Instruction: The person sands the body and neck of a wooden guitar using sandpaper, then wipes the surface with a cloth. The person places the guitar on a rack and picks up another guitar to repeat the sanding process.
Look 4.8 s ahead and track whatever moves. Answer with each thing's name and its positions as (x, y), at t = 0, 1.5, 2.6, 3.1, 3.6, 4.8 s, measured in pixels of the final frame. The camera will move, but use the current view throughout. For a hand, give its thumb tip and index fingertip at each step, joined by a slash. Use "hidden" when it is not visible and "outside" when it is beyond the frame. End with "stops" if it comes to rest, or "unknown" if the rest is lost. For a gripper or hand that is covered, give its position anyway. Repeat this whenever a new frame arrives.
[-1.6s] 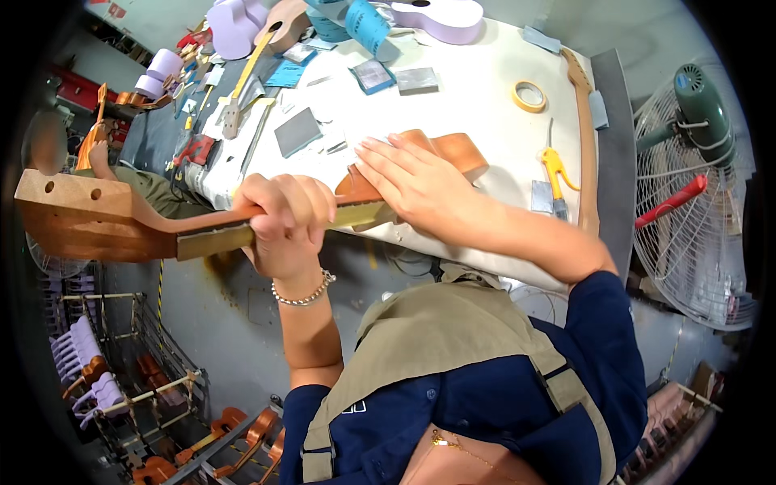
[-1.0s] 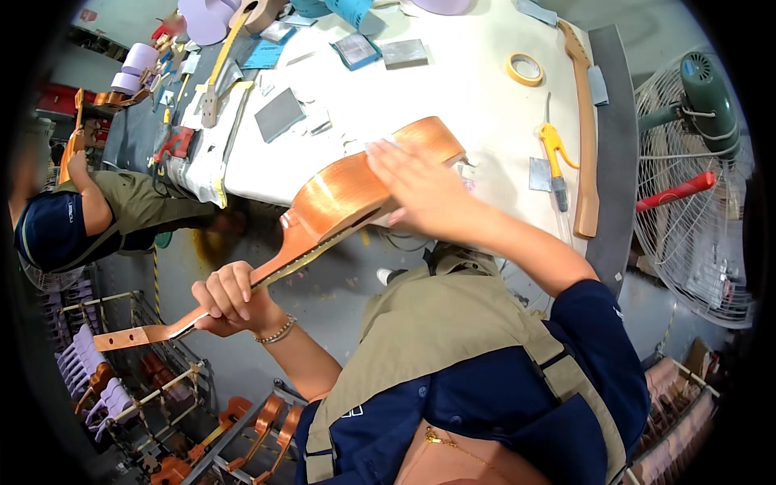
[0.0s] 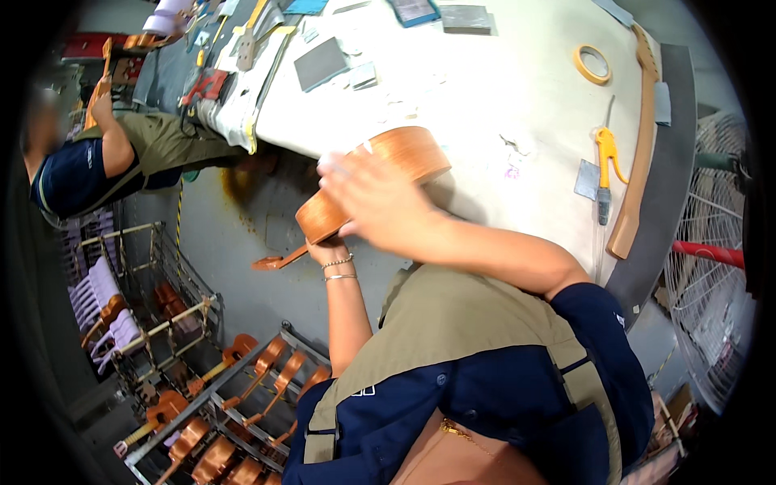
glossy brown wooden guitar: (320, 216) (409, 143) (394, 156) (358, 184) (332, 193) (350, 200)
light blue sandpaper sheet: (330, 164) (455, 82) (450, 97) (440, 151) (448, 108) (422, 82)
left hand: (307, 222)/(314, 204) (305, 136)/(302, 99) (297, 151)/(305, 119) (252, 192)/(268, 192) (258, 228)/(262, 217) (295, 235)/(291, 226)
right hand: (348, 226)/(322, 179) (453, 187)/(456, 91) (418, 209)/(448, 95) (431, 186)/(423, 114) (434, 135)/(442, 99) (392, 115)/(391, 86)

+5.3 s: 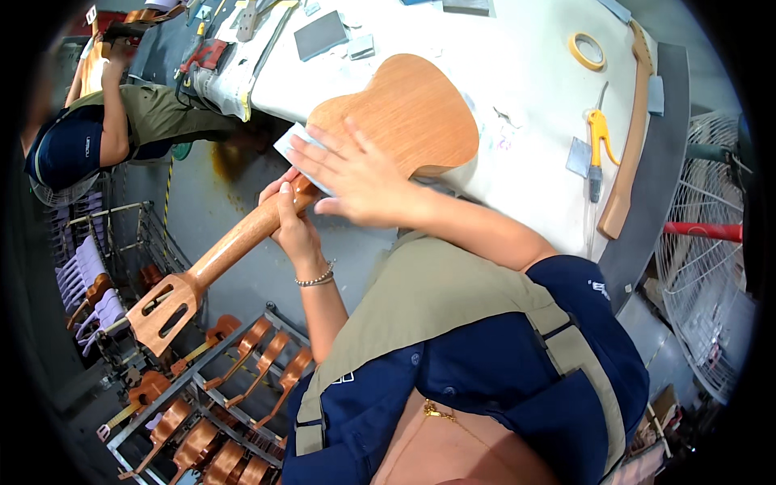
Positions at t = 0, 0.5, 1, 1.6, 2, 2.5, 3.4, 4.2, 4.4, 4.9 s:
glossy brown wooden guitar: (352, 139) (347, 129) (339, 147) (346, 154) (347, 153) (314, 104) (416, 67) (421, 70) stops
light blue sandpaper sheet: (301, 153) (320, 159) (471, 108) (311, 97) (340, 111) (516, 130) (479, 68) (456, 72) (469, 82) (546, 84)
left hand: (285, 188)/(280, 183) (280, 177)/(277, 172) (277, 168)/(275, 164) (288, 165)/(289, 162) (292, 171)/(293, 167) (228, 116)/(233, 105) (408, 82)/(409, 33) (411, 92)/(408, 44) (410, 89)/(407, 45) (406, 95)/(405, 44)
right hand: (331, 181)/(310, 135) (345, 201)/(331, 147) (442, 143)/(449, 104) (339, 137)/(315, 93) (362, 157)/(350, 113) (522, 148)/(521, 125) (477, 110)/(485, 72) (446, 119)/(450, 72) (477, 113)/(483, 77) (509, 113)/(527, 83)

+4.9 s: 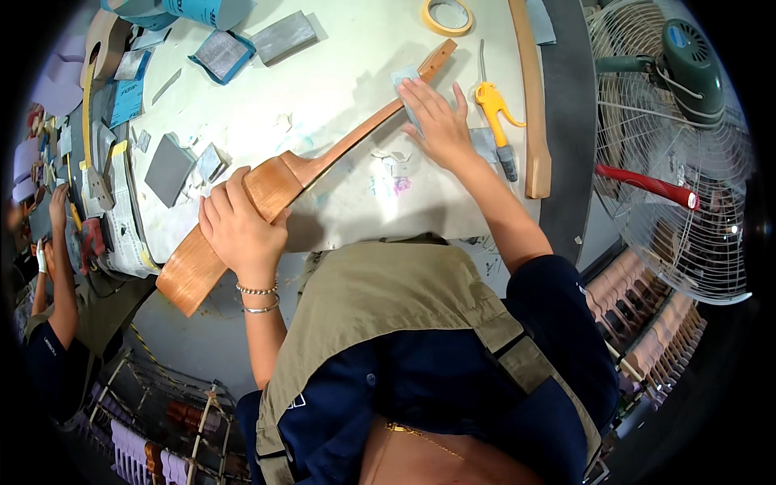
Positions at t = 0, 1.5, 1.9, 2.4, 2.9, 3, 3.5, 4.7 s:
glossy brown wooden guitar: (276, 182) (270, 196) (280, 203) (289, 207) (283, 214) (283, 204) (278, 185) (297, 198)
light blue sandpaper sheet: (407, 91) (423, 31) (435, 36) (308, 153) (345, 112) (379, 78) (301, 146) (441, 67)
left hand: (278, 212)/(244, 170) (294, 228)/(283, 203) (318, 234)/(297, 200) (280, 217)/(252, 176) (273, 203)/(251, 181) (278, 205)/(245, 174) (294, 206)/(254, 169) (305, 216)/(267, 187)
right hand: (383, 146)/(386, 104) (424, 69)/(429, 34) (416, 77)/(420, 43) (328, 194)/(314, 155) (356, 148)/(346, 112) (367, 121)/(361, 86) (310, 202)/(289, 166) (430, 99)/(440, 67)

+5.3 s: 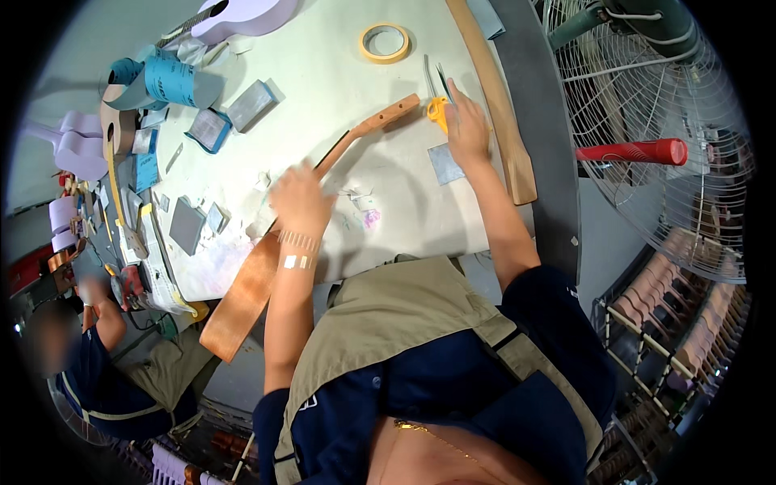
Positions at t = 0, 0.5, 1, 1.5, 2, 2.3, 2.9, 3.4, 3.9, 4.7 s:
glossy brown wooden guitar: (264, 257) (260, 286) (245, 306) (244, 317) (213, 355) (194, 296) (234, 271) (235, 269) (236, 270) (241, 337)
light blue sandpaper sheet: (444, 82) (391, 64) (352, 93) (305, 122) (293, 129) (405, 118) (338, 160) (330, 170) (373, 149) (376, 98)
yellow air blow gun: (438, 113) (438, 113) (438, 113) (438, 113) (438, 113) (438, 113) (438, 113) (438, 113) (438, 113) (472, 117)
left hand: (327, 197)/(307, 172) (285, 189)/(276, 179) (254, 217)/(245, 214) (239, 235)/(234, 233) (233, 244)/(225, 230) (251, 217)/(250, 186) (299, 208)/(299, 199) (300, 206)/(300, 200) (301, 207)/(300, 200) (263, 271)/(244, 263)
right hand: (442, 111)/(448, 87) (408, 127)/(387, 84) (361, 177)/(343, 126) (332, 176)/(312, 125) (341, 165)/(312, 126) (410, 135)/(409, 108) (352, 197)/(342, 158) (338, 208)/(331, 172) (360, 195)/(353, 160) (469, 133)/(490, 116)

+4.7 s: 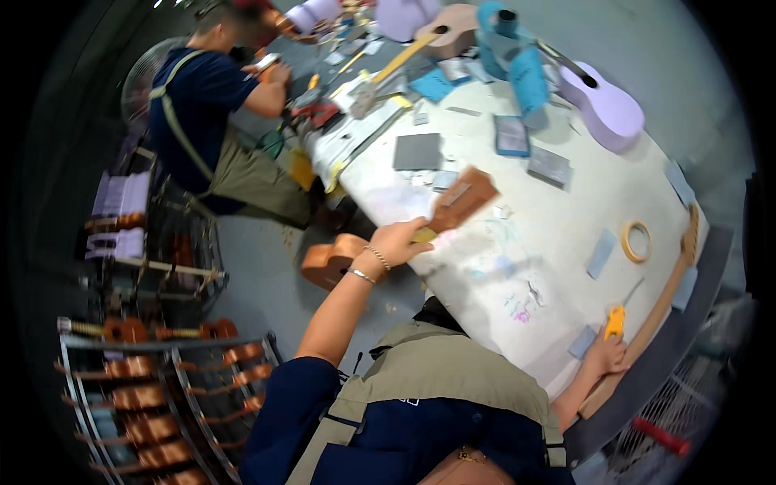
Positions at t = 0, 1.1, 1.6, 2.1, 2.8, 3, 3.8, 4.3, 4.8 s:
glossy brown wooden guitar: (352, 255) (291, 298) (275, 305) (247, 288) (266, 285) (262, 276) (245, 255) (256, 257) (253, 256)
yellow air blow gun: (615, 323) (253, 250) (230, 156) (237, 239) (244, 216) (242, 223) (230, 226) (246, 225) (234, 223)
left hand: (429, 248)/(421, 225) (274, 301)/(275, 304) (252, 302)/(258, 305) (215, 304)/(217, 305) (238, 288)/(239, 289) (238, 281)/(240, 282) (225, 246)/(224, 247) (232, 250)/(232, 251) (236, 247)/(232, 250)
right hand: (602, 329)/(620, 333) (276, 264)/(269, 251) (243, 174)/(252, 165) (242, 252)/(251, 246) (249, 229)/(260, 224) (249, 235)/(259, 227) (242, 238)/(252, 233) (252, 237)/(264, 231) (245, 234)/(255, 226)

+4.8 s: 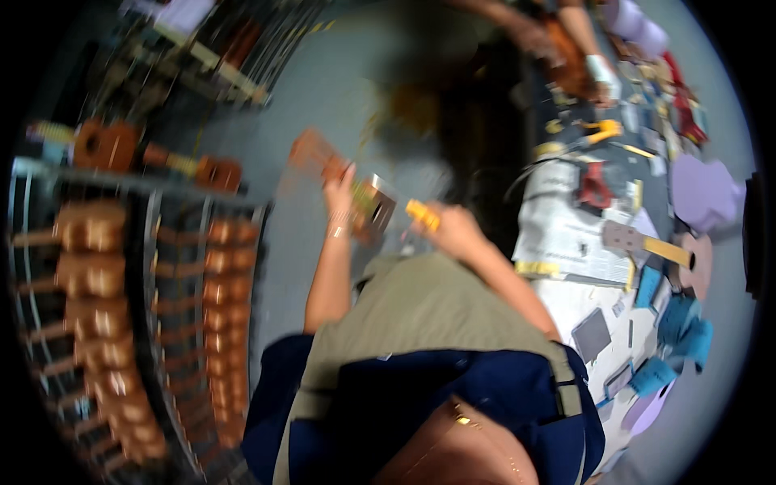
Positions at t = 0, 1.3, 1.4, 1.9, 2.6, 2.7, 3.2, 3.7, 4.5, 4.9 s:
glossy brown wooden guitar: (364, 200) (271, 200) (264, 199) (280, 221) (302, 228) (319, 226) (396, 259) (414, 315) (269, 432) (272, 457)
yellow air blow gun: (422, 215) (440, 242) (441, 256) (423, 212) (337, 279) (349, 276) (512, 423) (516, 481) hidden hidden
left hand: (352, 170)/(339, 160) (187, 177)/(180, 185) (199, 181)/(185, 186) (140, 250)/(144, 210) (230, 200)/(236, 183) (243, 191)/(252, 175) (379, 192)/(378, 173) (401, 284)/(394, 264) (247, 431)/(244, 427) (258, 465)/(258, 466)
right hand: (411, 226)/(426, 216) (430, 251)/(444, 266) (433, 261)/(440, 272) (414, 228)/(431, 238) (342, 291)/(350, 275) (350, 292)/(360, 276) (508, 420)/(512, 421) (533, 465)/(524, 479) (355, 343)/(351, 334) (292, 373)/(286, 371)

